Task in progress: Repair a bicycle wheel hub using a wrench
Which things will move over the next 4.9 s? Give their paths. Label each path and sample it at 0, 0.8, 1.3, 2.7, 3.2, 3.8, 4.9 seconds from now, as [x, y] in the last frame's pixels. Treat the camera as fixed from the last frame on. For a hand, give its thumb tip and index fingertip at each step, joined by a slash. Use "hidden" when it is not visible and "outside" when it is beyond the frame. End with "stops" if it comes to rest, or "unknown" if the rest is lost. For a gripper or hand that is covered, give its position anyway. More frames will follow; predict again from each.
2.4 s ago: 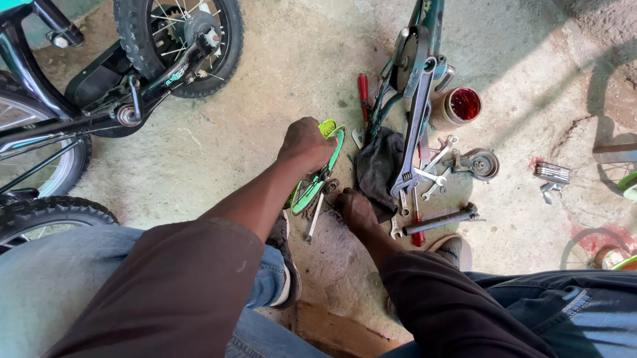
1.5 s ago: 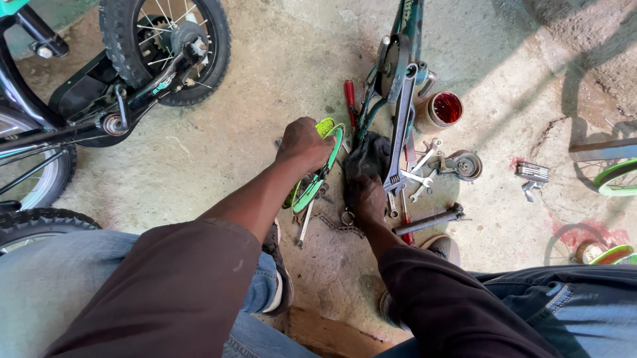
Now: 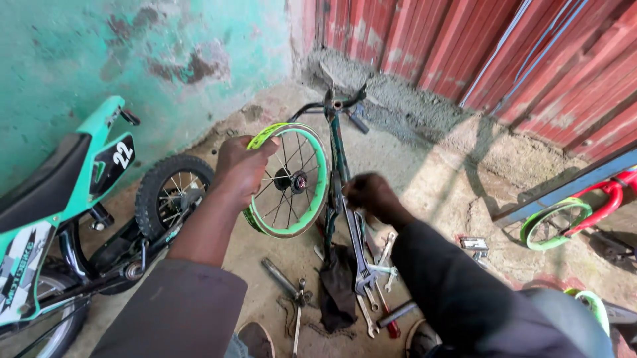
small green spoked wheel rim: [287, 181] [303, 152] [307, 142] [335, 144] [333, 146] [327, 135] [330, 130]
left hand: [273, 141]/[267, 153] [258, 112]/[268, 125] [267, 104]/[276, 121] [299, 119]/[302, 104] [300, 118]/[304, 105] [283, 112]/[287, 98] [283, 109]/[289, 95]
right hand: [346, 194]/[346, 194] [331, 155]/[330, 152] [355, 138]/[357, 136] [352, 149]/[354, 141] [347, 151]/[347, 148] [344, 166]/[345, 149] [335, 165]/[336, 129]

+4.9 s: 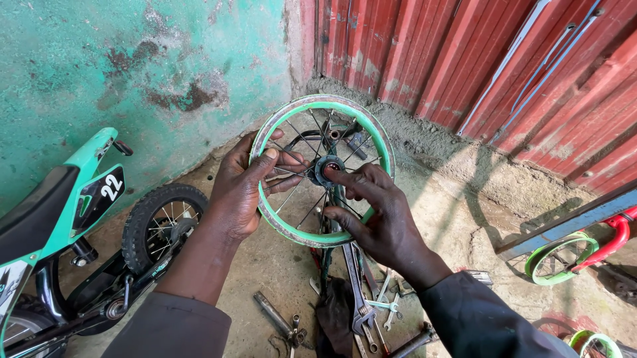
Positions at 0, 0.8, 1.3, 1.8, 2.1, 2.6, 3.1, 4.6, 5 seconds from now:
small green spoked wheel rim: [323, 171] [306, 191] [302, 295] [290, 313] [300, 306] [271, 298] [297, 279] [282, 193] [286, 196]
dark cloth rag: [334, 316] [334, 316] [335, 325] [312, 309] [307, 307] [343, 326] outside outside outside
left hand: [275, 151]/[281, 135] [275, 171]/[275, 156] [316, 286]/[304, 272] [326, 276]/[318, 271] [318, 260]/[318, 273] [303, 254]/[301, 259] [313, 240]/[318, 244] [245, 150]/[243, 161] [254, 150]/[251, 161]
right hand: [328, 211]/[329, 173] [338, 216]/[349, 193] [335, 321]/[361, 302] [331, 272]/[327, 283] [311, 269]/[307, 273] [353, 313]/[355, 295] [328, 327]/[340, 331] [336, 209]/[344, 200] [335, 213]/[343, 203]

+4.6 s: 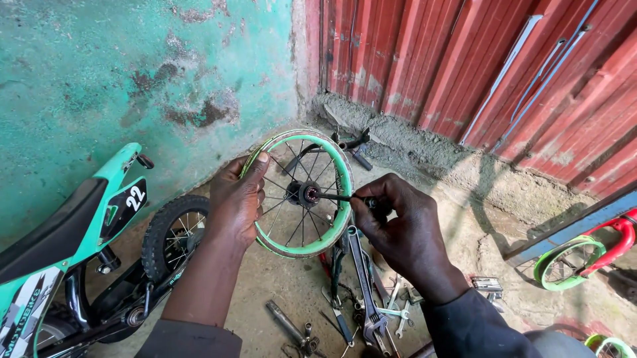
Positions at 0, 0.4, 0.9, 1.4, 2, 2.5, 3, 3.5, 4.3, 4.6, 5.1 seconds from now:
small green spoked wheel rim: [299, 193] [303, 195] [322, 200] [327, 199] [334, 191] [336, 191] [351, 183] [319, 197] [297, 196] [302, 198] [306, 198]
dark threaded axle: [346, 199] [342, 201] [343, 204] [346, 203] [352, 197] [351, 198] [337, 194] [339, 186] [324, 187] [331, 193] [334, 195]
left hand: [266, 153]/[264, 164] [275, 153]/[271, 164] [292, 157]/[288, 167] [302, 159]/[299, 164] [304, 159]/[302, 161] [299, 156]/[302, 158] [304, 165]/[299, 162] [338, 187]/[330, 179] [302, 177]/[311, 175] [315, 182]/[321, 177] [314, 177]/[319, 174]
right hand: [350, 203]/[357, 194] [349, 207]/[356, 198] [345, 214]/[351, 195] [349, 213]/[353, 203] [351, 211]/[361, 195] [373, 189]/[397, 173] [384, 182]/[391, 187] [324, 252]/[341, 219] [367, 217]/[359, 200] [359, 220]/[350, 199] [371, 205]/[353, 192]

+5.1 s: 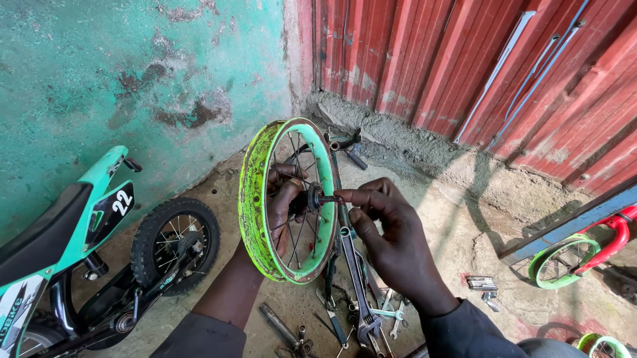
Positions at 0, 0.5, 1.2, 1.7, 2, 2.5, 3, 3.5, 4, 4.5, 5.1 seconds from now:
small green spoked wheel rim: [290, 201] [295, 197] [298, 201] [281, 199] [285, 201] [288, 203] [282, 196] [285, 204] [300, 271] [312, 301] [295, 262]
dark cloth rag: hidden hidden outside outside outside outside outside outside outside outside [363, 350]
dark threaded axle: [318, 198] [317, 197] [319, 200] [308, 192] [310, 195] [315, 196] [309, 189] [314, 197] [318, 266] [327, 300] [313, 260]
left hand: [298, 180]/[303, 177] [295, 182]/[296, 184] [300, 184]/[308, 175] [288, 182]/[292, 180] [295, 183]/[300, 182] [298, 188]/[300, 185] [288, 182]/[287, 172] [296, 188]/[301, 186] [298, 258]/[302, 260] [303, 291]/[307, 292] [283, 256]/[288, 255]
right hand: [352, 209]/[335, 195] [374, 203]/[339, 198] [337, 219]/[329, 189] [317, 237]/[311, 194] [327, 230]/[319, 192] [334, 219]/[322, 191] [342, 216]/[318, 196] [324, 226]/[316, 193] [337, 284]/[330, 276] [357, 357]/[354, 344] [350, 322]/[352, 318]

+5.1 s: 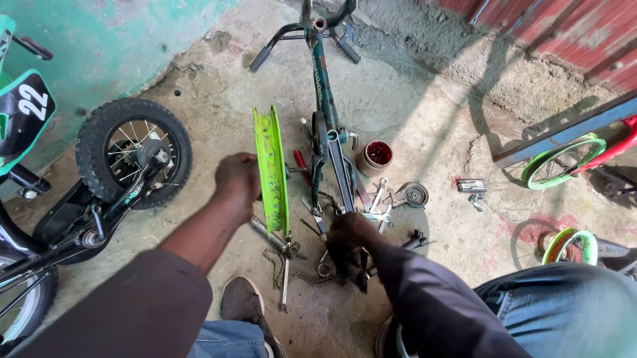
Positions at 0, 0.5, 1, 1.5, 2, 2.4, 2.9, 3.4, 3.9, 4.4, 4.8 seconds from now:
small green spoked wheel rim: [272, 173] [260, 149] [265, 133] [249, 121] [264, 114] [278, 116] [284, 116] [306, 124] [300, 122] [290, 121] [288, 125]
dark cloth rag: [348, 261] [327, 254] stops
dark threaded axle: [293, 170] [289, 138] [291, 122] [283, 101] [300, 100] [314, 103] [313, 108] [335, 120] [329, 117] [324, 115] [322, 118]
small dark cone nut: hidden hidden [358, 89] [341, 93] [325, 94] [337, 97] [339, 103] [360, 119] [353, 112] stops
left hand: [257, 166]/[263, 165] [261, 140]/[265, 142] [262, 108]/[264, 109] [246, 83]/[244, 86] [262, 89]/[264, 87] [276, 108]/[270, 105] [281, 107]/[283, 90] [308, 97]/[306, 97] [302, 99]/[301, 102] [298, 96]/[295, 104] [310, 98]/[302, 107]
right hand: [335, 229]/[337, 225] [340, 138]/[333, 126] [356, 87]/[357, 83] [355, 99]/[346, 82] [333, 102]/[330, 89] [342, 104]/[343, 93] [342, 102]/[341, 111] [371, 74]/[365, 135] [352, 121]/[355, 122] [353, 129]/[356, 116] [356, 126]/[356, 119]

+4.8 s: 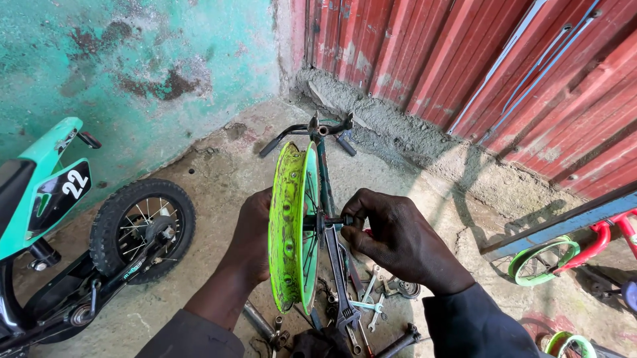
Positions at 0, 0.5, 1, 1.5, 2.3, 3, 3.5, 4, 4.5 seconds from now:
small green spoked wheel rim: [293, 226] [292, 229] [290, 224] [288, 222] [269, 191] [282, 208] [279, 206] [282, 204] [286, 203]
dark threaded axle: [320, 222] [320, 224] [316, 220] [314, 218] [293, 188] [307, 206] [301, 206] [308, 205] [309, 204]
small dark cone nut: [347, 221] [345, 222] [340, 219] [338, 216] [331, 211] [324, 207] stops
left hand: [312, 206]/[305, 212] [301, 212]/[294, 219] [299, 211]/[295, 214] [296, 210]/[299, 206] [280, 173]/[276, 175] [294, 187]/[296, 190] [289, 187]/[289, 189] [294, 183]/[292, 187] [298, 184]/[294, 188]
right hand: [347, 233]/[347, 226] [333, 228]/[338, 231] [340, 222]/[345, 233] [337, 221]/[343, 229] [344, 198]/[340, 208] [321, 218]/[325, 205] [324, 199]/[328, 214] [321, 217]/[325, 197] [317, 223]/[324, 197]

